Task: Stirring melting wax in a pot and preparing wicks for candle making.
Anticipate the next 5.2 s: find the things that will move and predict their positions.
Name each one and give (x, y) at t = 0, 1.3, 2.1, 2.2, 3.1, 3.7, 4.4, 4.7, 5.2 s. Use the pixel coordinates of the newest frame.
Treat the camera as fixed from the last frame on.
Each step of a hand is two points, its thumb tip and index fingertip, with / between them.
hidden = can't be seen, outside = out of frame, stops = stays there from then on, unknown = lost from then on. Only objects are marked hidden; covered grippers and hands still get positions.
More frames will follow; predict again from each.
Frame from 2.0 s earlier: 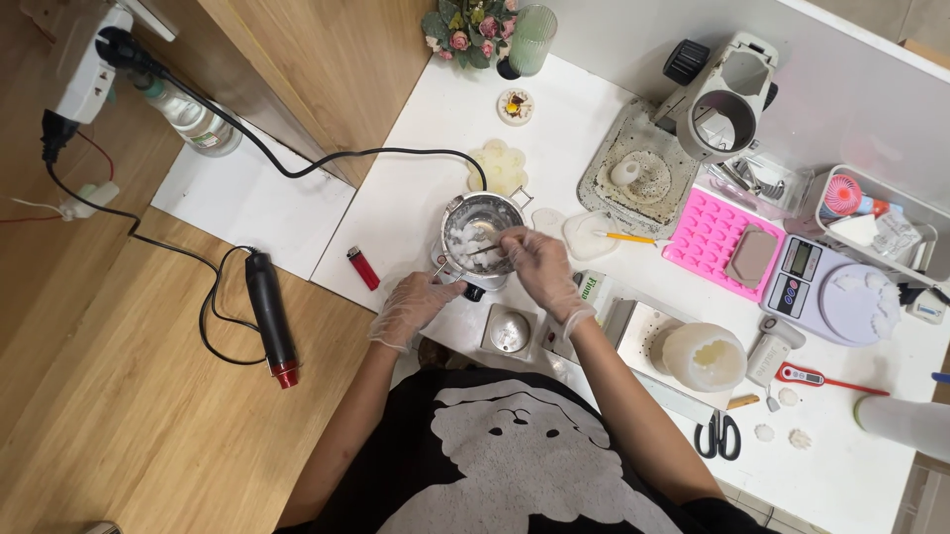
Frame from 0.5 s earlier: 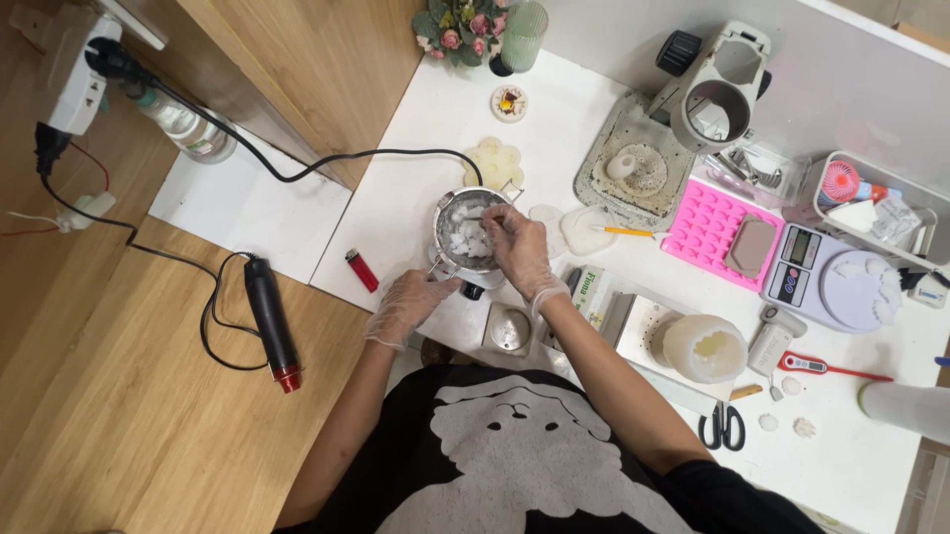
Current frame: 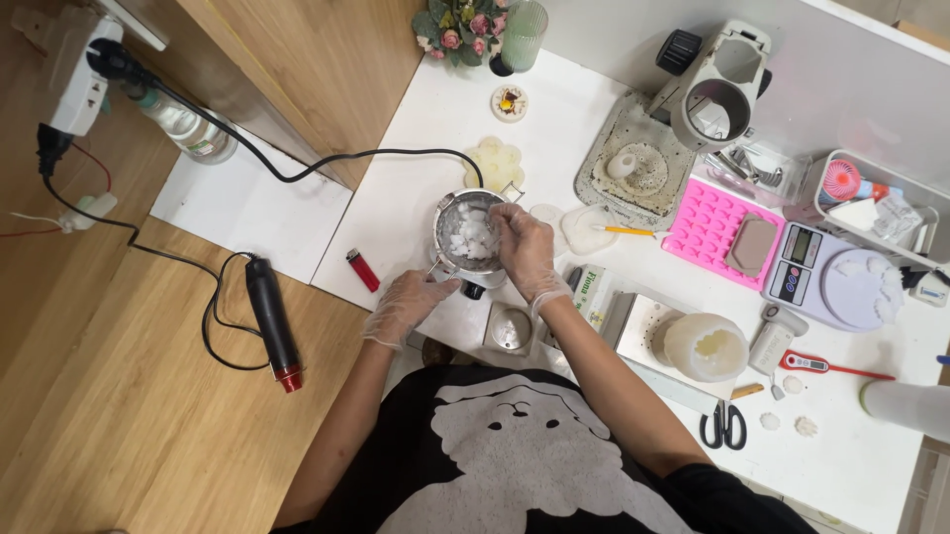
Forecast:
thin metal stirring spoon: (484, 211) (499, 223) (478, 234) (477, 233) (494, 234) (502, 239) (513, 239) (510, 243) (508, 230)
left hand: (459, 285)/(439, 289) (460, 283)/(433, 296) (448, 282)/(432, 292) (443, 284)/(431, 296) (432, 285)/(416, 290) (433, 285)/(417, 284) (432, 284)/(410, 281) (431, 283)/(413, 276) (431, 278)/(415, 264)
right hand: (497, 220)/(492, 213) (504, 231)/(501, 224) (485, 242)/(485, 233) (482, 241)/(483, 235) (496, 246)/(500, 240) (505, 253)/(505, 245) (517, 251)/(518, 246) (512, 255)/(511, 244) (519, 247)/(510, 238)

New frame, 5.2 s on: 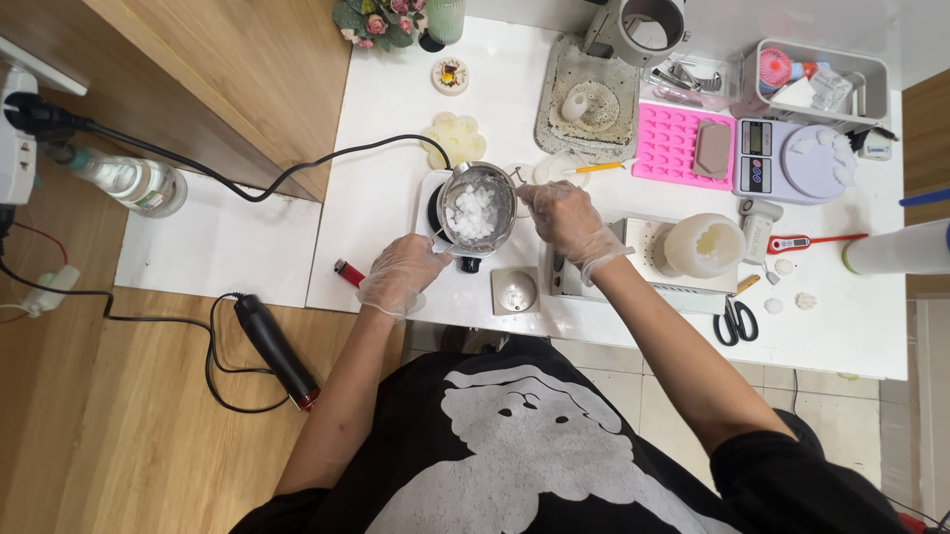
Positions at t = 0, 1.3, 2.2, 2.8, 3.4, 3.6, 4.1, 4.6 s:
thin metal stirring spoon: (515, 188) (527, 209) (512, 221) (507, 213) (494, 202) (504, 221) (502, 207) (508, 197)
left hand: (452, 258)/(429, 251) (453, 256)/(430, 263) (447, 258)/(428, 261) (441, 262)/(424, 266) (449, 258)/(429, 276) (451, 259)/(431, 276) (445, 270)/(418, 238) (436, 274)/(424, 241)
right hand: (531, 201)/(519, 195) (535, 216)/(526, 210) (527, 224)/(521, 220) (512, 221)/(507, 215) (506, 209)/(499, 205) (520, 215)/(514, 214) (510, 210)/(504, 205) (520, 204)/(509, 196)

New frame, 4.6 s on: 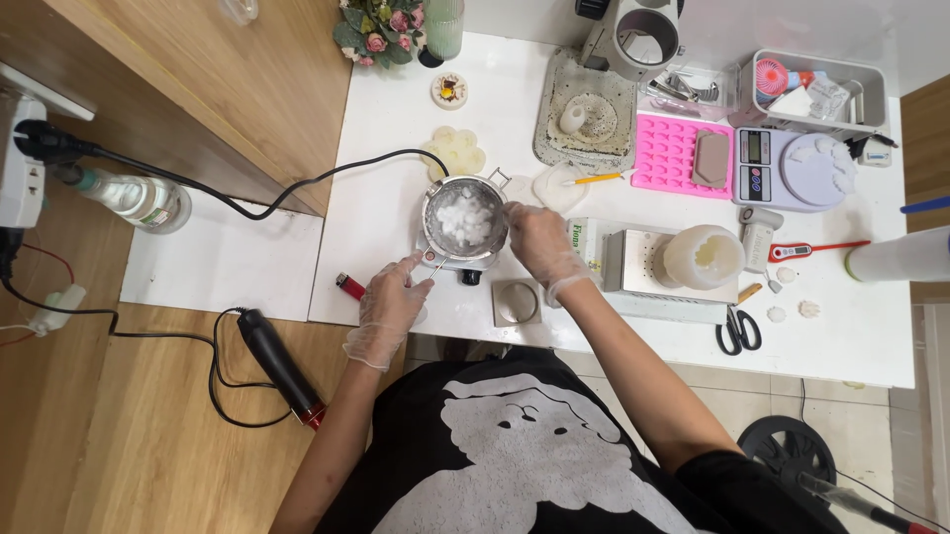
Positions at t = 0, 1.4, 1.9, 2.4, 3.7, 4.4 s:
thin metal stirring spoon: (503, 211) (463, 201) (461, 204) (465, 203) (506, 208) (483, 219)
right hand: (515, 217)/(504, 209) (460, 194)/(458, 198) (465, 202)/(464, 203) (470, 198)/(468, 202) (510, 220)/(514, 209) (490, 232)/(487, 225)

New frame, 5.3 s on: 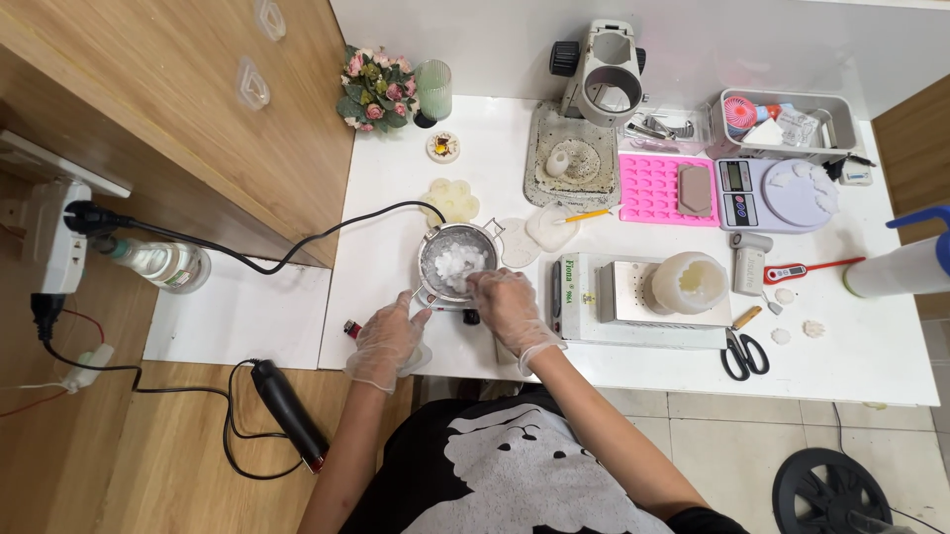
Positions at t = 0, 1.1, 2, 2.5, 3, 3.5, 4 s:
thin metal stirring spoon: (465, 277) (469, 269) (484, 259) (483, 270) (479, 264) (481, 255) (495, 257)
left hand: (431, 310)/(408, 291) (436, 313)/(405, 312) stops
right hand: (473, 287)/(471, 289) (483, 274)/(483, 272) (491, 268)/(490, 265) (488, 277)/(488, 276) (500, 261)/(493, 263) stops

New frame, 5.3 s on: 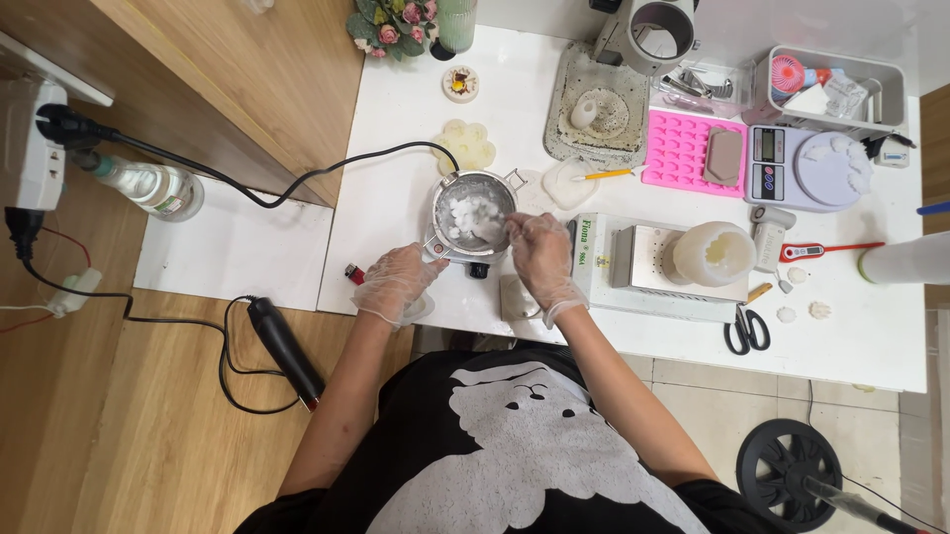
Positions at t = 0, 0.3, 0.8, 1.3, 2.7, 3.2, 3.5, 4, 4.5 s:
thin metal stirring spoon: (499, 218) (483, 214) (468, 201) (468, 209) (467, 189) (470, 191) (467, 194) (487, 194) (500, 206)
right hand: (508, 223)/(505, 227) (500, 208)/(496, 207) (476, 187)/(476, 189) (481, 196)/(482, 199) (479, 182)/(472, 189) (484, 194)/(478, 187) (477, 200)/(471, 194) (494, 196)/(492, 191) (508, 205)/(504, 207)

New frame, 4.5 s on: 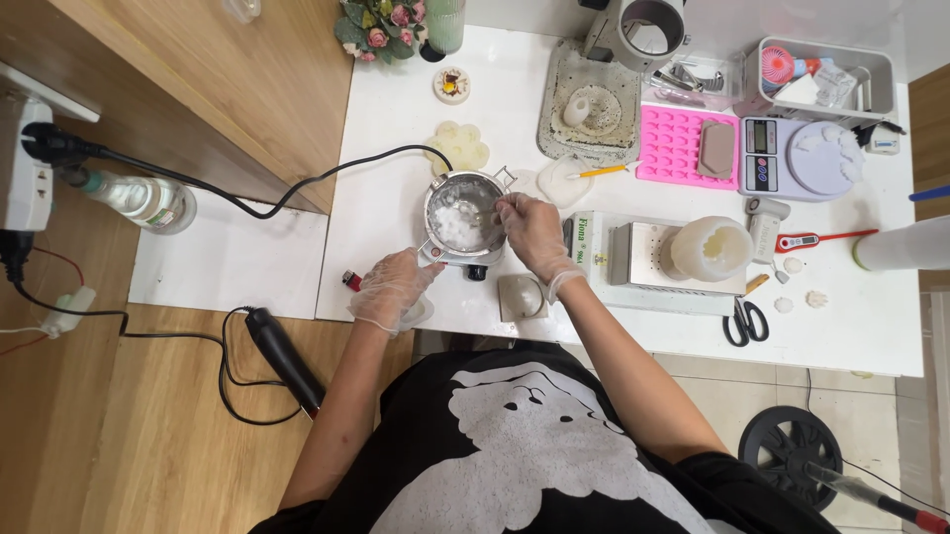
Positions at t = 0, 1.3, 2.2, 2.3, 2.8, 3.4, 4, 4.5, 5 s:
thin metal stirring spoon: (494, 208) (466, 224) (489, 189) (479, 198) (492, 185) (485, 189) (509, 214) (483, 224) (483, 228)
left hand: (443, 268)/(415, 271) (447, 266)/(416, 275) (445, 268)/(419, 269) (446, 268)/(421, 270) (447, 270)/(422, 268) (445, 271)/(419, 271) (440, 269)/(410, 247) (402, 274)/(391, 265) (393, 337)/(378, 334)
right hand: (502, 206)/(498, 209) (469, 210)/(469, 209) (493, 198)/(488, 198) (493, 207)/(488, 203) (501, 193)/(494, 194) (499, 194)/(494, 199) (523, 216)/(524, 203) (509, 222)/(505, 218) (500, 231)/(494, 226)

